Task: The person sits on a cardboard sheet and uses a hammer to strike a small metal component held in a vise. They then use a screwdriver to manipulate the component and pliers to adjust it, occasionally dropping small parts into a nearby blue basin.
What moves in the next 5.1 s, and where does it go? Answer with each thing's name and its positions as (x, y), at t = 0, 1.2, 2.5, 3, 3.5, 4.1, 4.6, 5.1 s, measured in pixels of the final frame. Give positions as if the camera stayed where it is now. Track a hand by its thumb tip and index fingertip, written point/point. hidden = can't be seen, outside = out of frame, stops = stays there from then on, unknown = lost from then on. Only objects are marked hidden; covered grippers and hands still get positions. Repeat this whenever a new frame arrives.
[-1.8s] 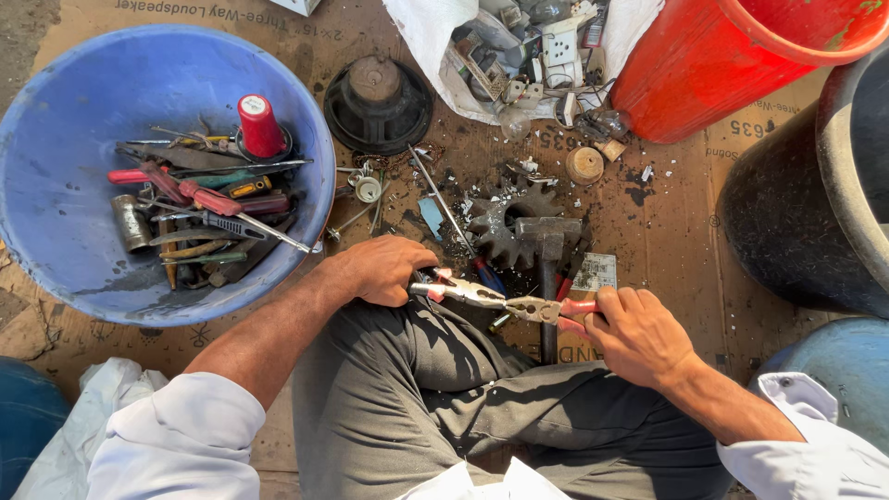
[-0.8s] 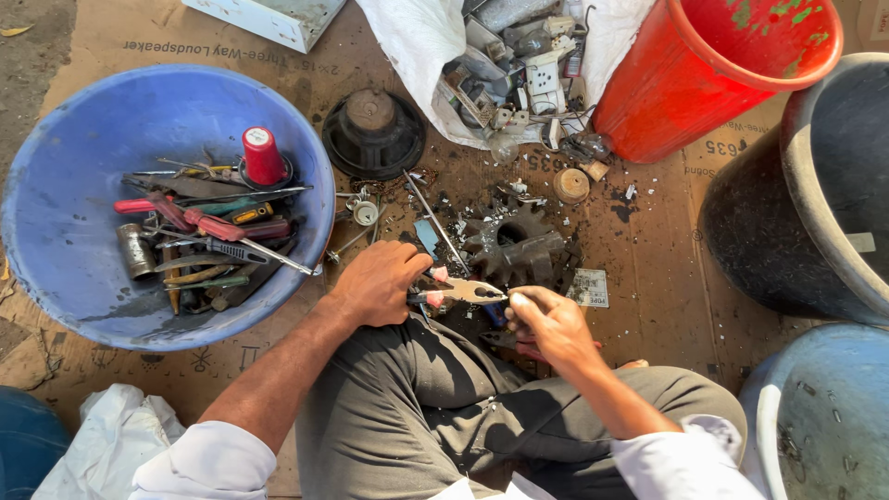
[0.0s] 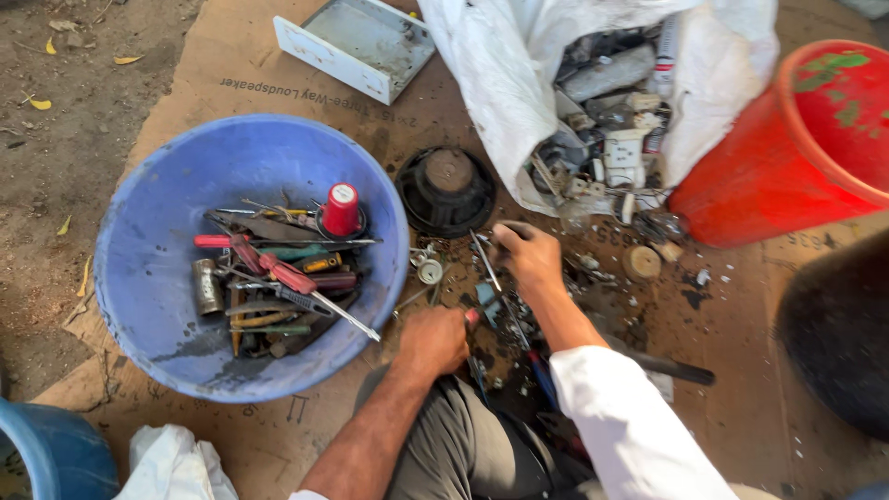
red and black handled pliers: (469, 319) (472, 322) (421, 303) stops
metal hammer: (650, 364) (650, 364) (650, 364) (650, 364) (650, 364) (598, 337) (591, 315) (582, 302)
small electrical switch component: hidden hidden hidden (461, 290) (519, 308) (517, 298) stops
left hand: (456, 338)/(451, 337) (455, 340)/(454, 339) (476, 344)/(463, 334) (476, 291)/(455, 267) (514, 303)/(511, 279) (515, 300)/(506, 286) stops
right hand: (499, 229)/(497, 228) (463, 196)/(464, 191) (652, 477)/(647, 449) (543, 401)/(558, 387) (526, 406)/(532, 402) (607, 370)/(620, 362) (590, 335)/(604, 340) (585, 323)/(598, 329)

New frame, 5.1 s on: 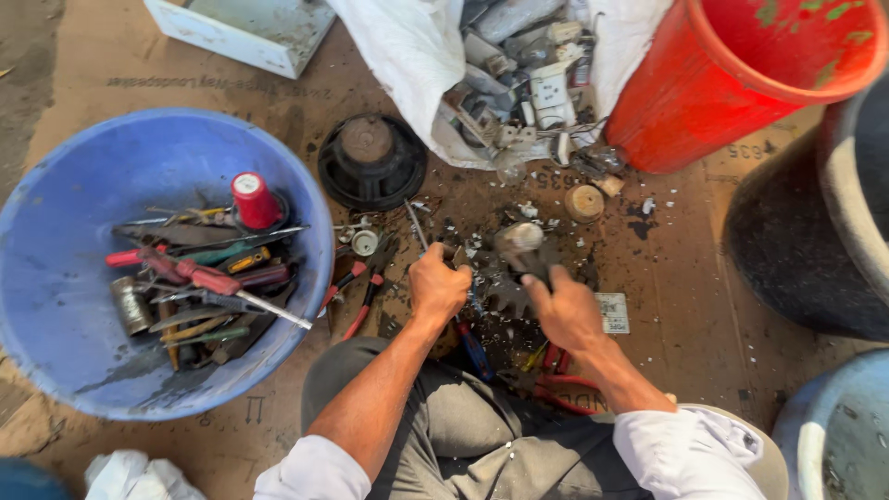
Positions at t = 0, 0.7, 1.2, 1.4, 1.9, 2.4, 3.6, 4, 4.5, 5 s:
metal hammer: (526, 256) (518, 278) (556, 309) (547, 317) (557, 315) stops
small electrical switch component: (457, 258) (464, 258) (469, 264) (480, 275) (501, 335) (510, 333) (516, 309) (519, 300) (517, 316) (470, 264)
left hand: (463, 264)/(455, 254) (466, 266)/(456, 251) (461, 256)/(456, 247) (468, 266)/(465, 250) (500, 308)/(514, 304) (521, 308)/(524, 323) (505, 316)/(510, 318) (504, 301)/(515, 304) (510, 314)/(519, 303) (459, 257)/(477, 247)
right hand: (531, 276)/(547, 279) (525, 303)/(544, 298) (544, 321)/(549, 331) (532, 334)/(551, 339) (526, 355)/(519, 353) (509, 360)/(515, 376) (518, 350)/(515, 344) (530, 328)/(525, 331) (532, 328)/(534, 316) (546, 361)/(554, 347)

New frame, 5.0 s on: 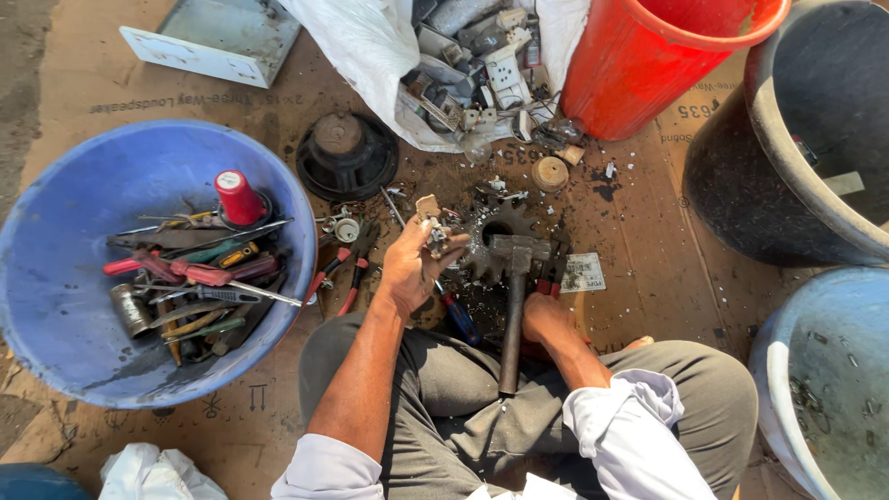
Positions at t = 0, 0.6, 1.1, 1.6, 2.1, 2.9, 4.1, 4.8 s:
small electrical switch component: (435, 228) (433, 238) (446, 251) (457, 255) (458, 255) (467, 260) (471, 276) (470, 304)
small yellow screwdriver: hidden hidden (497, 309) (488, 307) (487, 304) (477, 283) (493, 303) (528, 286)
left hand: (424, 221)/(440, 212) (415, 218)/(439, 210) (440, 230)/(457, 231) (458, 242)/(471, 242) (460, 243)/(473, 242) (474, 256)/(482, 252) (472, 267)/(478, 269) (471, 269)/(497, 286)
right hand: (526, 322)/(534, 310) (535, 303)/(545, 307) (494, 302)/(477, 288) (483, 292)/(468, 282) (484, 289)/(469, 283) (492, 307)/(486, 285) (504, 308)/(511, 298) (504, 291)/(500, 293)

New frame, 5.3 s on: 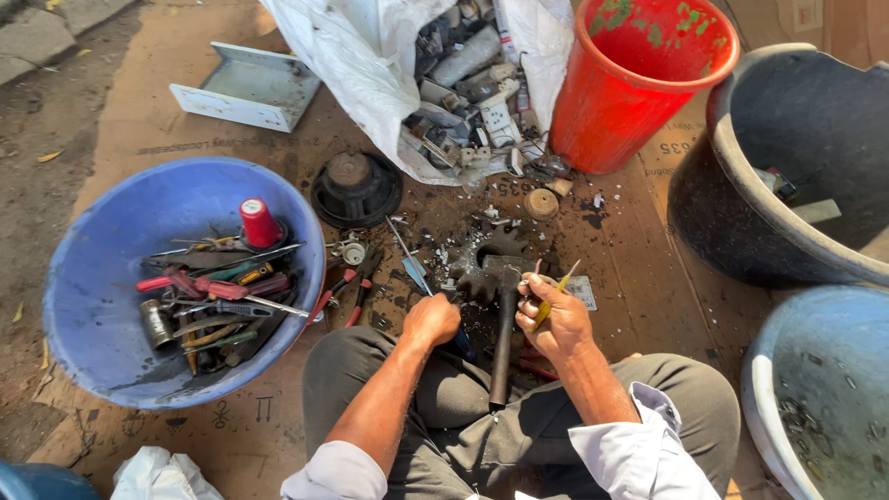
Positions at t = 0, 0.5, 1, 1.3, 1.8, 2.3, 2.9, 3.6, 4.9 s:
small yellow screwdriver: (551, 297) (534, 295) (516, 295) (518, 296) (489, 300) (490, 304) (491, 308) (521, 274) (496, 287)
short piece of wire: (535, 269) (489, 275) (482, 292) (482, 293) (470, 297) (472, 296) (475, 295) (482, 276) (472, 280)
left hand: (451, 311)/(442, 313) (469, 289)/(479, 282) (472, 290)/(478, 291) (471, 290)/(477, 289) (463, 284)/(467, 284) (383, 242)/(385, 243) (469, 283)/(473, 283) (469, 268)/(472, 274) (469, 267)/(475, 275)
right hand: (537, 277)/(530, 277) (509, 287)/(506, 286) (495, 287)/(488, 293) (493, 292)/(488, 294) (470, 303)/(475, 316) (437, 382)/(445, 386) (475, 306)/(479, 309) (493, 276)/(490, 276) (477, 284)/(475, 290)

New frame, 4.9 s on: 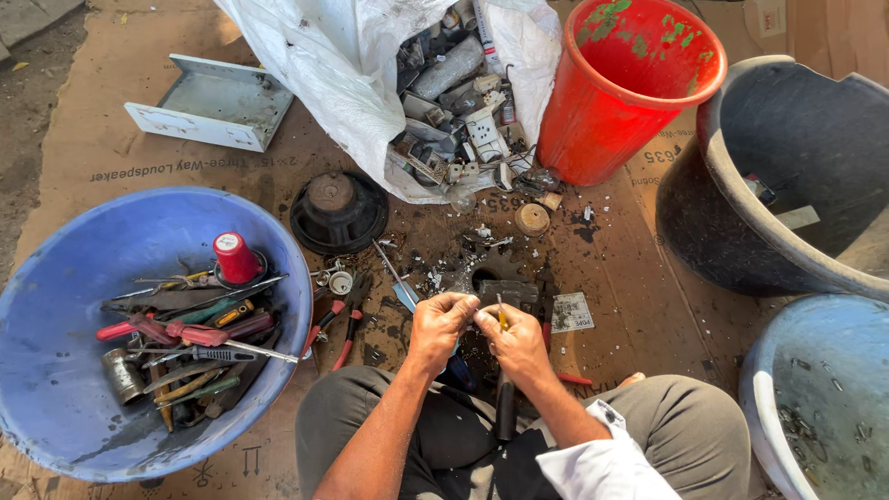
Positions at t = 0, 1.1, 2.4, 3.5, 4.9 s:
small yellow screwdriver: (501, 318) hidden (526, 357) hidden (362, 208)
short piece of wire: (476, 311) hidden (497, 328) hidden hidden
left hand: (473, 299)/(478, 305) (390, 261)/(398, 280) (486, 316)/(492, 322) (447, 287)/(477, 288) (338, 283)/(356, 278)
right hand: (482, 316)/(479, 321) (497, 370)/(494, 372) (509, 338)/(504, 353) (702, 343)/(702, 348) (355, 218)/(357, 217)

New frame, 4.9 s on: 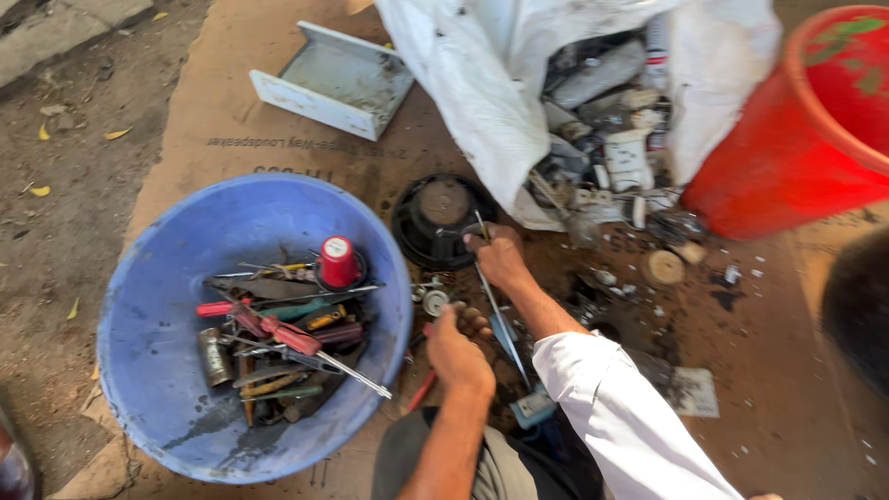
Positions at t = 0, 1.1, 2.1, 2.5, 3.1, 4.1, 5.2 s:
metal hammer: (642, 367) (642, 367) (642, 367) (642, 367) (616, 377) (609, 350) (621, 346)
small electrical switch component: (533, 406) (533, 406) (546, 377) (566, 367) (559, 341) stops
small yellow screwdriver: (483, 231) (506, 246) outside outside (675, 434) hidden hidden
left hand: (443, 308)/(461, 306) (442, 297)/(463, 295) (543, 380)/(528, 377) (540, 350)/(564, 348) (546, 347)/(537, 346) (547, 359)/(543, 353) (536, 353)/(533, 354)
right hand: (468, 236)/(468, 234) (482, 254)/(479, 263) outside (661, 453)/(662, 438) (609, 410)/(608, 413) (623, 407)/(640, 373) (630, 406)/(643, 369)

